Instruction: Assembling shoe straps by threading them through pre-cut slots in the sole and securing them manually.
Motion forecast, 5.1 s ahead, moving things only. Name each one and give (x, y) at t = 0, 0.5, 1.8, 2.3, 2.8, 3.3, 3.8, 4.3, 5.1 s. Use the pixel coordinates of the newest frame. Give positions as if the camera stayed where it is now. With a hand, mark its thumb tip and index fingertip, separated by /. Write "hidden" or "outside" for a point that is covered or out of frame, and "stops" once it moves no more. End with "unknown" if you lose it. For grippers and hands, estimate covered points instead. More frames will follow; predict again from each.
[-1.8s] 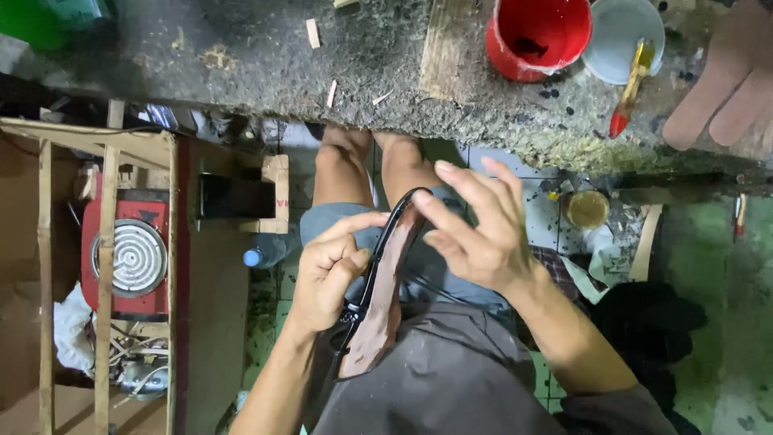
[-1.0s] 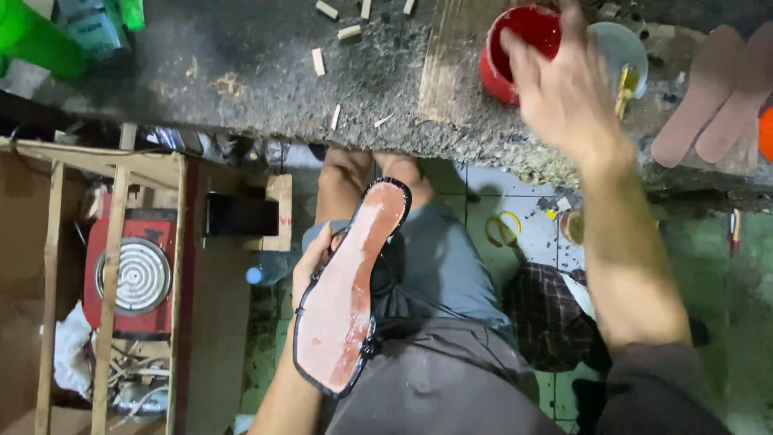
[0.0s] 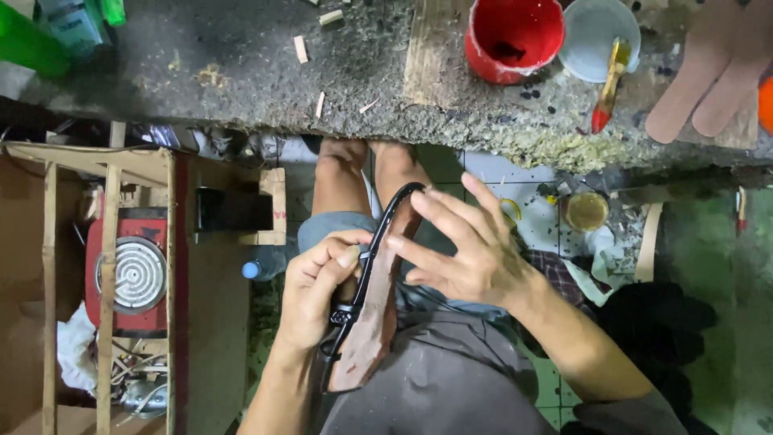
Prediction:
black strappy sandal with tan underside: (371, 292) (382, 302) (383, 306) (391, 295) (387, 300) (381, 295) (356, 261) (373, 238) (392, 241)
left hand: (350, 254)/(353, 282) (364, 261)/(364, 285) (364, 268)/(362, 294) (383, 275)/(379, 295) (370, 267)/(374, 292) (356, 251)/(358, 279) (318, 211)/(327, 232) (336, 199)/(343, 211) (368, 201)/(372, 217)
right hand: (408, 281)/(390, 239) (413, 295)/(398, 253) (432, 295)/(414, 248) (434, 306)/(404, 270) (411, 290)/(394, 254) (416, 289)/(397, 254) outside (422, 230)/(383, 213) (412, 260)/(395, 225)

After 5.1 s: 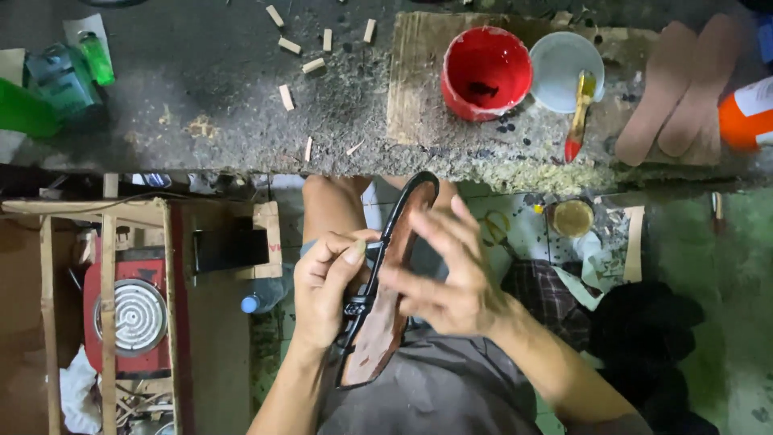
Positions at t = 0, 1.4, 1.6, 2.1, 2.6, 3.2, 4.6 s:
black strappy sandal with tan underside: (382, 285) (376, 256) (367, 248) (363, 277) (369, 269) (359, 256) (359, 233)
left hand: (356, 249)/(361, 264) (355, 238)/(357, 252) (336, 224)/(346, 239) (336, 229)/(351, 244) (323, 256)/(354, 243) (312, 275)/(326, 266) (328, 272)/(333, 273)
right hand: (401, 306)/(383, 273) (406, 328)/(381, 296) (391, 318)/(366, 282) (431, 186)/(426, 187) (424, 181)/(429, 189) (369, 269)/(353, 221) (382, 307)/(346, 275)

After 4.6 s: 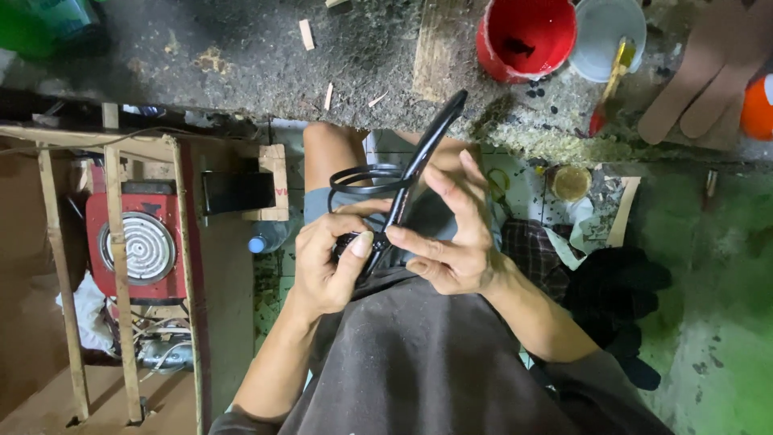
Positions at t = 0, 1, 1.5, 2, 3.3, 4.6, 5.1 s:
black strappy sandal with tan underside: (399, 199) (369, 184) (400, 187) (402, 191) (373, 178) (392, 201) (390, 199)
left hand: (368, 235)/(369, 234) (319, 192)/(328, 166) (345, 208)/(347, 189) (351, 204)/(359, 180) (320, 196)/(321, 190) (359, 220)/(365, 196) (357, 226)/(359, 206)
right hand: (416, 270)/(386, 239) outside (420, 245)/(396, 213) (409, 252)/(393, 207) (554, 22)/(523, 36) (421, 302)/(388, 262) (410, 277)/(392, 235)

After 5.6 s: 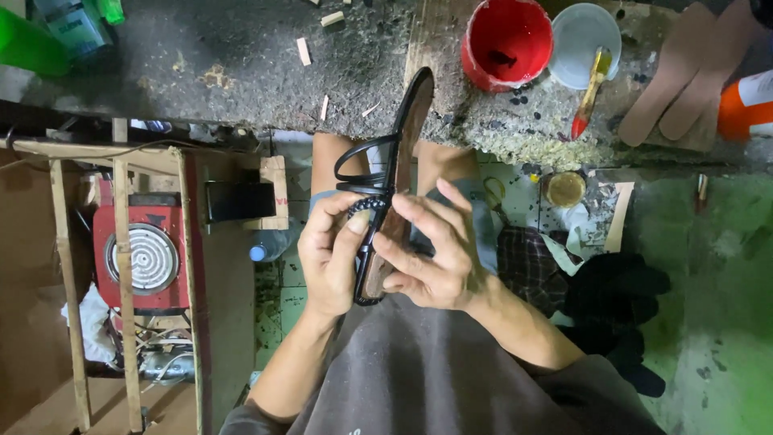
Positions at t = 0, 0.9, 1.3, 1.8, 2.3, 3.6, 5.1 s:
black strappy sandal with tan underside: (391, 191) (382, 172) (375, 189) (365, 184) (375, 185) (376, 202) (379, 202)
left hand: (356, 217)/(359, 199) (371, 207)/(369, 189) (340, 190)/(349, 177) (340, 196)/(318, 173) (345, 210)/(333, 207) (340, 233)/(323, 227) (350, 214)/(352, 217)
right hand: (384, 290)/(372, 245) (416, 238)/(386, 230) (489, 115)/(477, 91) (532, 36)/(519, 26) (391, 252)/(369, 222) (410, 239)/(393, 191) (395, 286)/(364, 246)

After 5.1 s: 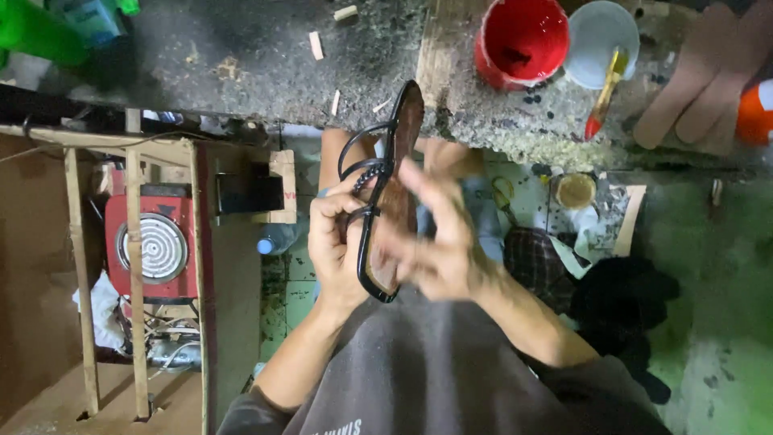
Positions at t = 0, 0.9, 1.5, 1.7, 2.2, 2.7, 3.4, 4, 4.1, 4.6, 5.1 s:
black strappy sandal with tan underside: (389, 196) (396, 214) (412, 247) (412, 247) (418, 237) (415, 233) (423, 252) (422, 250) (418, 245) (419, 243) (394, 212)
left hand: (360, 208)/(362, 210) (366, 218)/(380, 215) (388, 221)/(403, 214) (397, 222)/(412, 212) (416, 208)/(429, 205) (430, 196)/(430, 194) (420, 195)/(422, 199) (411, 188)/(414, 192) (401, 185)/(405, 189) (396, 181)/(401, 183) (387, 183)/(402, 173)
right hand: (403, 280)/(373, 240) (436, 247)/(403, 219) (420, 307)/(395, 274) (424, 308)/(395, 271) (423, 303)/(394, 261) (414, 281)/(379, 241) (396, 260)/(361, 212) (400, 256)/(369, 214) (408, 277)/(371, 236) (411, 269)/(376, 236) (399, 234)/(378, 189)

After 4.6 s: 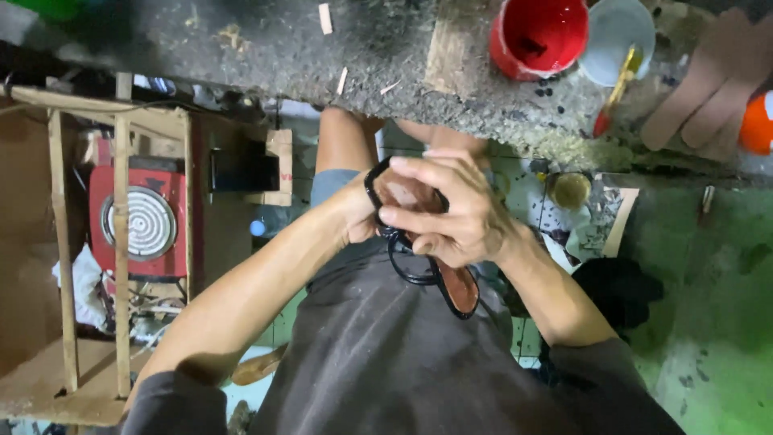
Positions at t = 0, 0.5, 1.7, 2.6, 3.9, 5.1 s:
black strappy sandal with tan underside: (419, 232) (397, 199) (390, 200) (375, 159) (359, 214) outside
left hand: (399, 168)/(404, 171) (392, 169)/(408, 159) (385, 176)/(379, 153) (339, 188)/(326, 185) (323, 212)/(311, 206) (360, 196)/(361, 190)
right hand: (416, 257)/(382, 221) (404, 220)/(386, 173) (435, 240)/(407, 188) (492, 118)/(448, 90) (474, 180)/(467, 160) outside

